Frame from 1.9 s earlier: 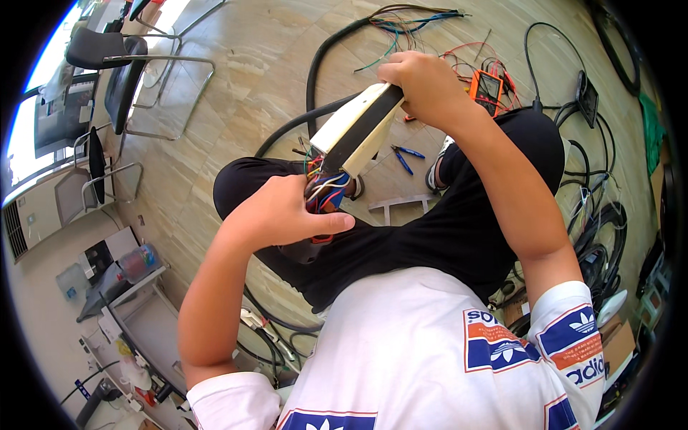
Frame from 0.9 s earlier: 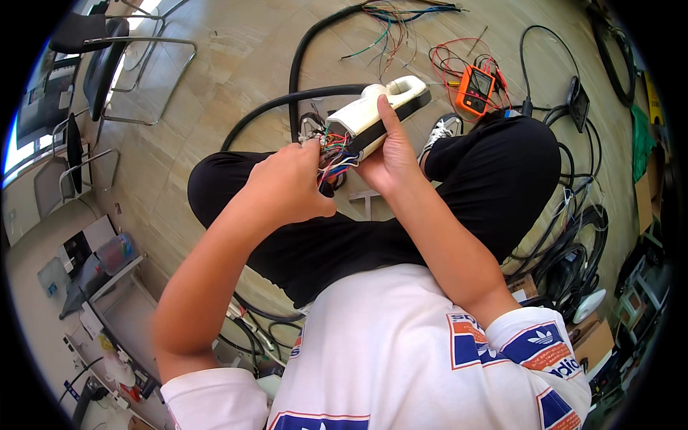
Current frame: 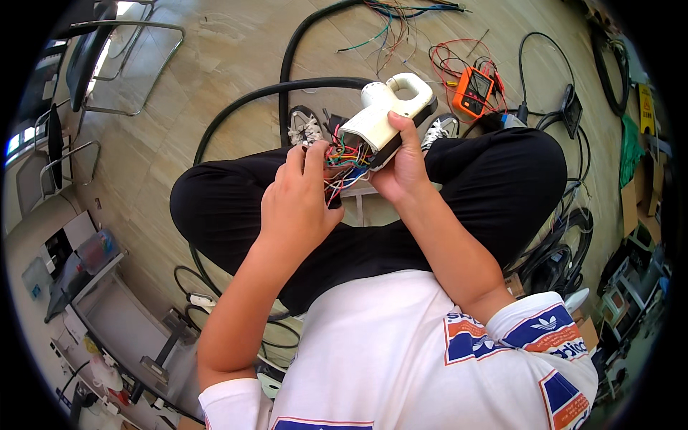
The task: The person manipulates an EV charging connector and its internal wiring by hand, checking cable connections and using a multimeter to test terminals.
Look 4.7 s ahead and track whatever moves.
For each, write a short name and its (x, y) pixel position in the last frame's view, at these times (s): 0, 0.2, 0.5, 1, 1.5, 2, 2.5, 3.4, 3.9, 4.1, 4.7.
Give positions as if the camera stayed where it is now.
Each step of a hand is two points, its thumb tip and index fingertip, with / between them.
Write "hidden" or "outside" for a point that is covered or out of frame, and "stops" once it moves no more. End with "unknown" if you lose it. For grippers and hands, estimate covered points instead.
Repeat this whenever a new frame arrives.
white and black EV charging connector with wiring: (373, 129) (374, 125) (376, 118) (335, 135) (350, 125) (341, 130) (329, 102) (271, 76) (255, 74) (249, 80) (249, 81)
left hand: (335, 205)/(322, 145) (341, 202)/(328, 141) (376, 191)/(350, 122) (407, 158)/(418, 120) (338, 172)/(315, 124) (330, 172)/(323, 141) (312, 144)/(311, 126) (257, 113)/(249, 109) (240, 103)/(224, 102) (233, 108)/(224, 99) (228, 106)/(225, 88)
right hand: (395, 110)/(368, 107) (401, 103)/(370, 102) (395, 97)/(365, 95) (354, 117)/(335, 110) (362, 101)/(335, 103) (373, 93)/(341, 98) (363, 55)/(325, 71) (304, 30)/(271, 48) (282, 29)/(262, 52) (274, 33)/(255, 56) (274, 37)/(252, 60)

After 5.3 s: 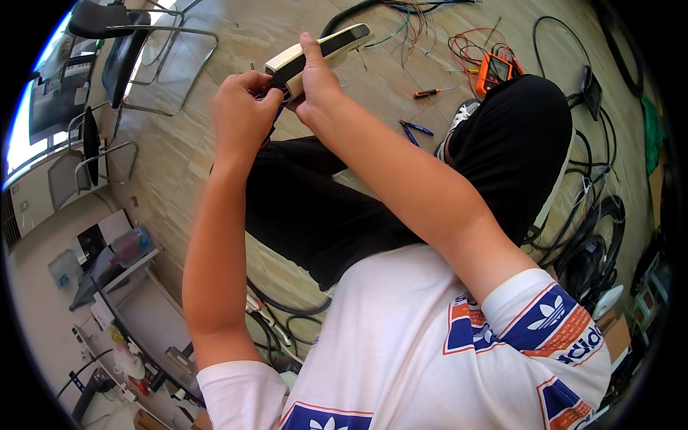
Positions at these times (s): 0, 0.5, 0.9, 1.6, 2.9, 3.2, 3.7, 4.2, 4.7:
white and black EV charging connector with wiring: (290, 70) (309, 79) (322, 84) (341, 83) (342, 85) (338, 86) (340, 80) (337, 84) (327, 82)
left hand: (276, 90)/(270, 82) (303, 98)/(291, 94) (315, 110)/(306, 104) (335, 109)/(325, 95) (332, 116)/(322, 112) (338, 112)/(330, 108) (337, 108)/(332, 105) (337, 114)/(326, 111) (341, 119)/(325, 123)
right hand: (306, 36)/(294, 59) (328, 44)/(310, 63) (342, 53)/(317, 69) (358, 57)/(333, 71) (358, 52)/(332, 69) (360, 51)/(330, 69) (357, 53)/(328, 70) (347, 57)/(321, 74) (343, 54)/(317, 71)

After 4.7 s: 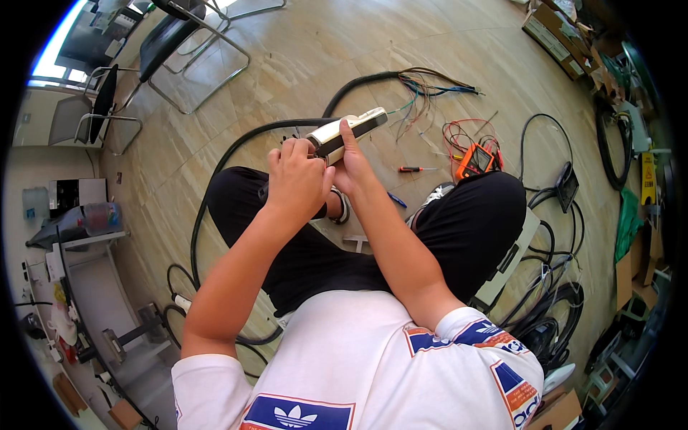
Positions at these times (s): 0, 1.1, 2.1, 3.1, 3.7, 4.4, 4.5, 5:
white and black EV charging connector with wiring: (329, 141) (328, 144) (350, 164) (384, 183) (366, 170) (326, 140) (328, 135) (334, 135)
left hand: (331, 174)/(318, 173) (339, 200)/(340, 204) (316, 179)/(327, 171) (342, 188)/(348, 193) (345, 233)/(333, 185) (310, 193)/(309, 145) (310, 185)/(310, 144) (310, 173)/(313, 143)
right hand: (348, 121)/(324, 128) (355, 117)/(332, 124) (374, 128)/(354, 132) (416, 150)/(383, 155) (388, 142)/(369, 147) (340, 112)/(323, 129) (345, 114)/(326, 131) (331, 156)/(322, 159)

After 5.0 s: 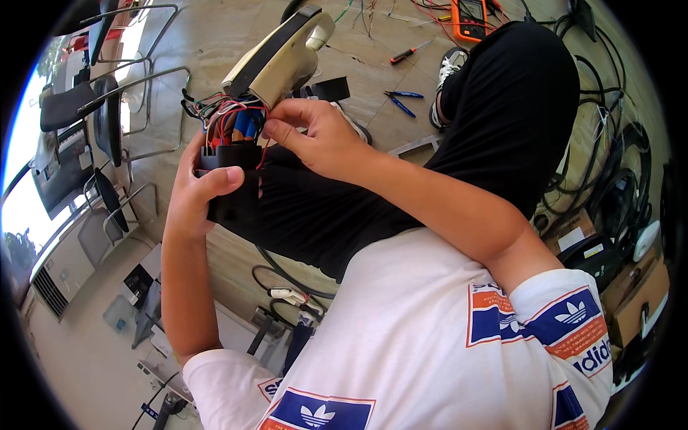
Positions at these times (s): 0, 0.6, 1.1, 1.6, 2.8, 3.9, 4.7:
white and black EV charging connector with wiring: (249, 102) (236, 104) (246, 100) (217, 153) (320, 73) (321, 66) (253, 69)
left hand: (238, 174)/(241, 124) (217, 180)/(218, 123) (236, 174)/(232, 114) (151, 232)/(189, 150) (261, 73)/(281, 51) (271, 55)/(304, 58) (250, 106)/(281, 91)
right hand: (263, 125)/(265, 130) (264, 137)/(262, 128) (304, 145)/(297, 129) (294, 140)/(263, 97) (366, 139)/(380, 90) (219, 60)/outside (217, 113)/outside

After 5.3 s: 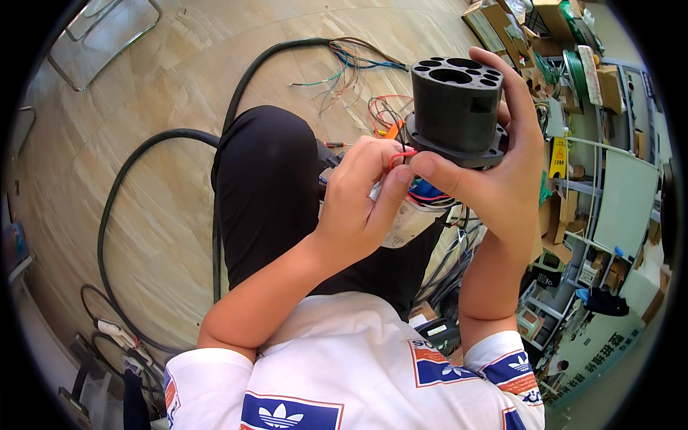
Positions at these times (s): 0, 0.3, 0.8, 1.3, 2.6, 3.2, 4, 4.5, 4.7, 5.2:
white and black EV charging connector with wiring: (439, 156) (444, 111) (413, 123) (412, 118) (415, 93) (412, 93) (408, 97) stops
left hand: (409, 173)/(404, 168) (406, 136)/(399, 142) (397, 128)/(397, 130) (398, 130)/(395, 131) (401, 105)/(397, 103) (400, 106)/(396, 105) (414, 116)/(412, 113) (412, 121)/(412, 117) (415, 121)/(414, 117) (402, 116)/(403, 111)
right hand: (413, 160)/(472, 52) (420, 146)/(461, 36) (421, 144)/(430, 98) (429, 139)/(433, 107) (420, 92)/(429, 82) (417, 79)/(419, 78) (413, 117)/(408, 115) (403, 118)/(399, 119) (406, 115)/(406, 115) (411, 113)/(408, 115)

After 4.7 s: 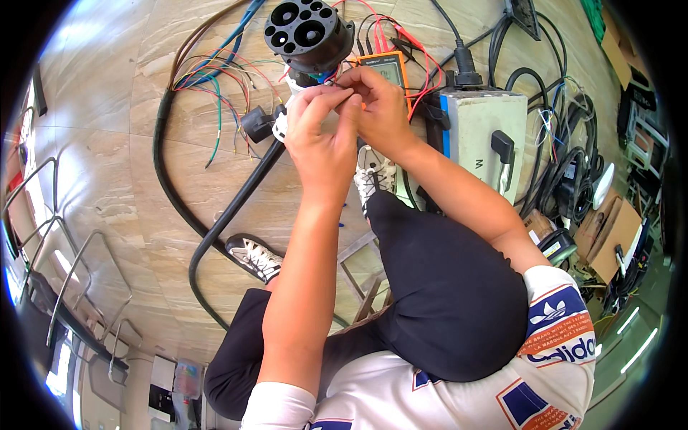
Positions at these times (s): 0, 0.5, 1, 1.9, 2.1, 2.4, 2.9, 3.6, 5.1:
white and black EV charging connector with wiring: (306, 64) (304, 64) (298, 57) (299, 51) (293, 48) (295, 48) (294, 49) (299, 52) (299, 52)
left hand: (357, 103)/(349, 98) (330, 110)/(322, 100) (308, 92)/(306, 98) (315, 87)/(313, 84) (313, 89)/(312, 85) (316, 97)/(306, 85) (277, 81)/(275, 85) (287, 86)/(287, 87) (278, 83)/(276, 79)
right hand: (335, 95)/(338, 87) (340, 81)/(341, 80) (337, 75)/(336, 76) (307, 100)/(312, 90) (306, 99)/(311, 89) (307, 96)/(307, 81) (309, 93)/(310, 77) (307, 104)/(308, 96) (305, 115)/(307, 106)

